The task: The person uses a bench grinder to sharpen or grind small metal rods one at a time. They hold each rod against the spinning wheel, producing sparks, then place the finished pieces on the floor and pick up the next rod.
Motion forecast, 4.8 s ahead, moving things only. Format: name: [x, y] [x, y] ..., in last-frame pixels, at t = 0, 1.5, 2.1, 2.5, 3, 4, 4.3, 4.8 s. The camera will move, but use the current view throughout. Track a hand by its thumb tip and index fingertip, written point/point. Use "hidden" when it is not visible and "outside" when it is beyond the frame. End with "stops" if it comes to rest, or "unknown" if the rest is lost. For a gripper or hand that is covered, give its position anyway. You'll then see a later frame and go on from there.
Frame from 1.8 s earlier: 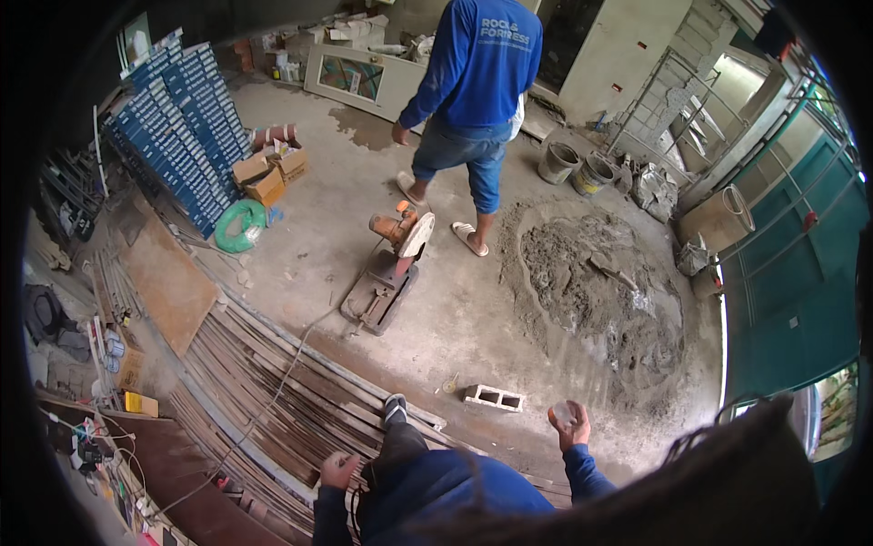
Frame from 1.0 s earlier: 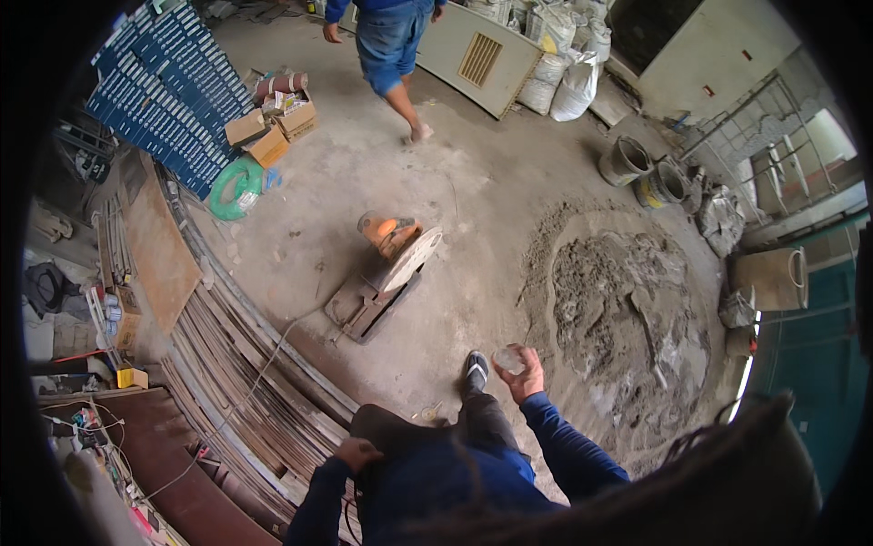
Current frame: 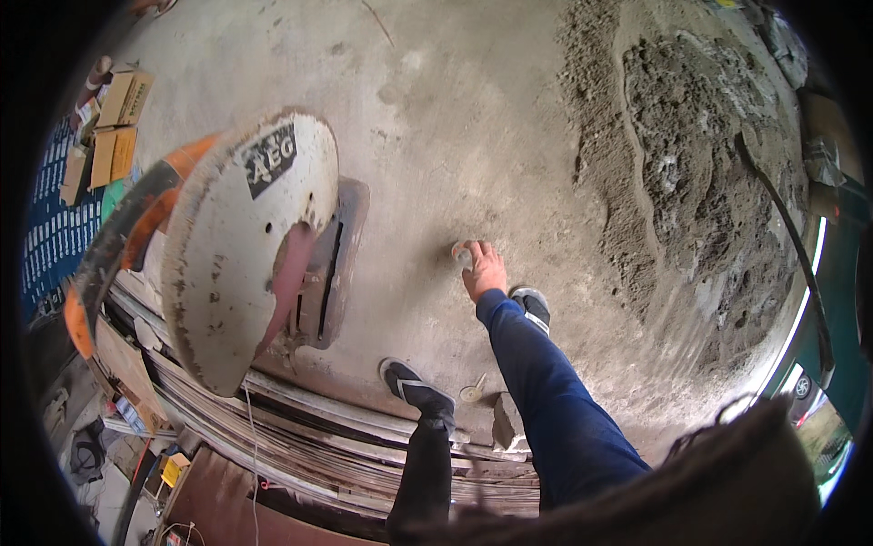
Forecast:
bunch of small metal rods: hidden [410, 398] [398, 339] [338, 407] [306, 420] [263, 435] [268, 438] [334, 506]
hollow concrete block: [509, 422] [509, 422] [492, 391] [456, 414] [474, 400] [491, 386] [495, 389] [474, 424]
left hand: [425, 522]/[421, 516] [424, 404]/[424, 402] [428, 349]/[425, 342] [399, 344]/[390, 340] [364, 328]/[374, 333] [275, 387]/[297, 387] [283, 392]/[304, 389] [303, 370]/[333, 371]
right hand: [464, 272]/[466, 245] [575, 396]/[581, 394] [591, 368]/[598, 363] [607, 292]/[613, 281] [435, 297]/[437, 264] [500, 411]/[505, 405] [490, 433]/[491, 428] [396, 360]/[389, 337]

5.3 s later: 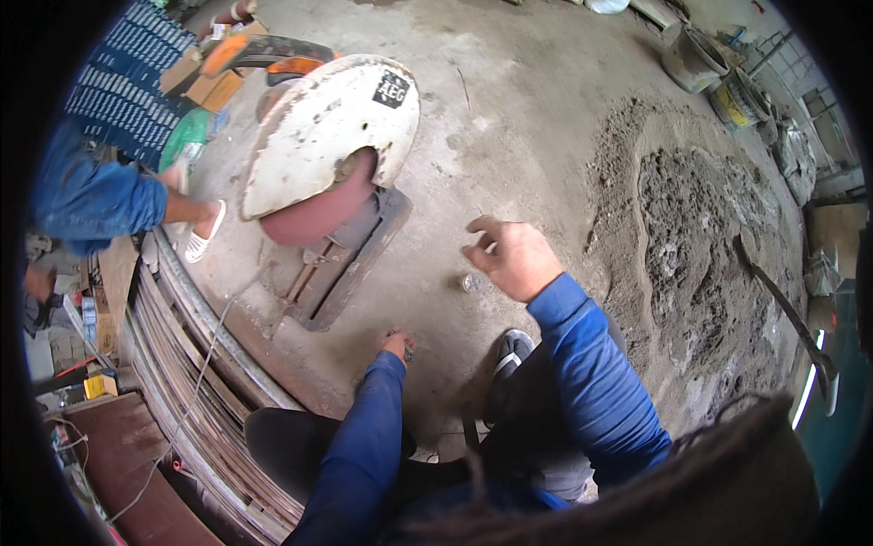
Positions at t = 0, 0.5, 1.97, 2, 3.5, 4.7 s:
bunch of small metal rods: [408, 351] [412, 322] stops
left hand: [403, 332]/[400, 327] [395, 331]/[388, 327] [267, 92]/[271, 68] [266, 91]/[271, 67] [287, 77]/[291, 74] [439, 275]/[432, 283]
right hand: [473, 253]/[478, 232] [449, 251]/[451, 229] [455, 191]/[461, 177] [457, 188]/[462, 174] [329, 81]/[315, 71] [532, 129]/[532, 113]

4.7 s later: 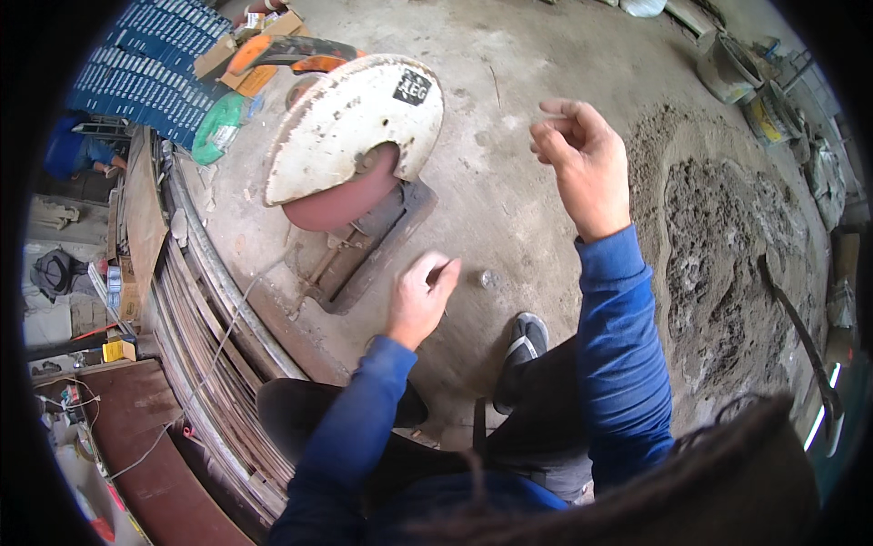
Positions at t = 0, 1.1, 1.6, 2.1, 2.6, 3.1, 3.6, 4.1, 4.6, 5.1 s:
single small metal rod: hidden [419, 293] [272, 322] [346, 281] [337, 254] [314, 252] [322, 241] [317, 235] stops
left hand: [451, 269]/[444, 276] [419, 302]/[416, 306] [289, 320]/[289, 318] [348, 299]/[344, 301] [340, 283]/[339, 282] [304, 264]/[307, 272] [315, 249]/[319, 256] [310, 245]/[312, 255] [309, 239]/[310, 248] [310, 238]/[307, 248]
right hand: [543, 132]/[545, 115] [471, 172]/[478, 165] [450, 116]/[453, 118] [341, 286]/[336, 296] [328, 262]/[337, 272] [327, 324]/[329, 306] [349, 359]/[344, 351] [359, 361]/[352, 352] [361, 362]/[358, 355] [362, 362]/[359, 355]

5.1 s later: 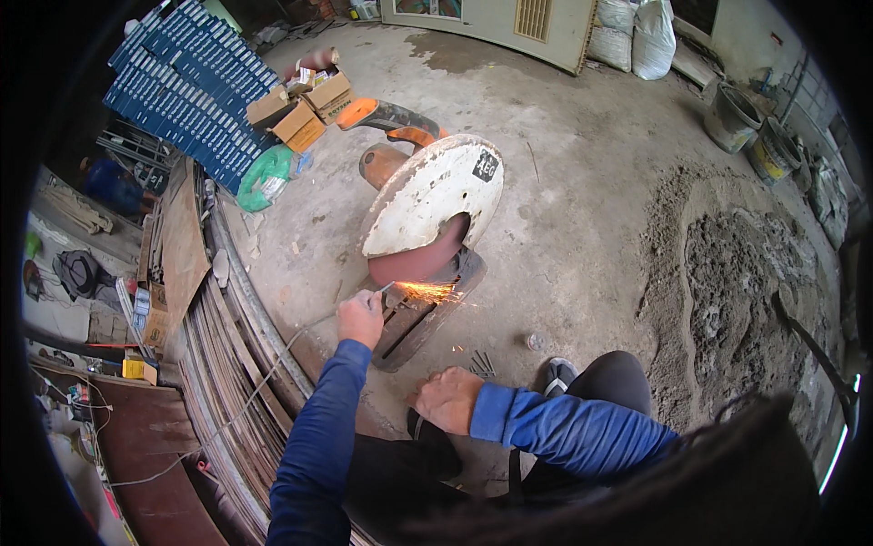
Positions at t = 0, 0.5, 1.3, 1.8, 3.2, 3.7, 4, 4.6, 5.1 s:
left hand: [378, 294]/[373, 304] [377, 295]/[372, 302] [373, 300]/[374, 312] [377, 306]/[383, 318] [374, 295]/[380, 304] stops

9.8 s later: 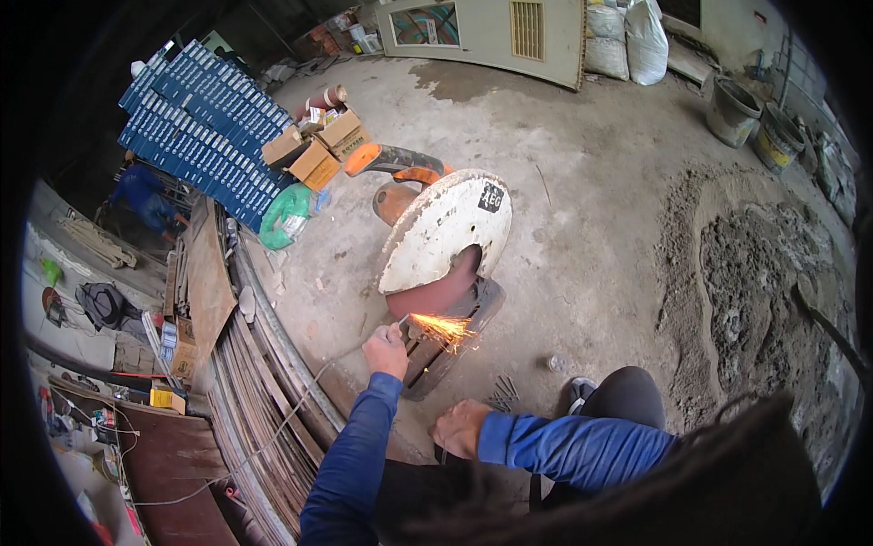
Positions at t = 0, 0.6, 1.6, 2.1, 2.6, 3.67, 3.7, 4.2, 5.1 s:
single small metal rod: [401, 321] [403, 321] [409, 327] [401, 324] [401, 321] [400, 325] [400, 321] [400, 325] [549, 364]
left hand: [392, 326]/[393, 335] [395, 326]/[396, 336] [400, 336]/[404, 338] [395, 332]/[399, 334] [394, 331]/[398, 333] [392, 330]/[394, 335] [392, 329]/[394, 333] [395, 332]/[398, 334] [552, 369]/[547, 368]

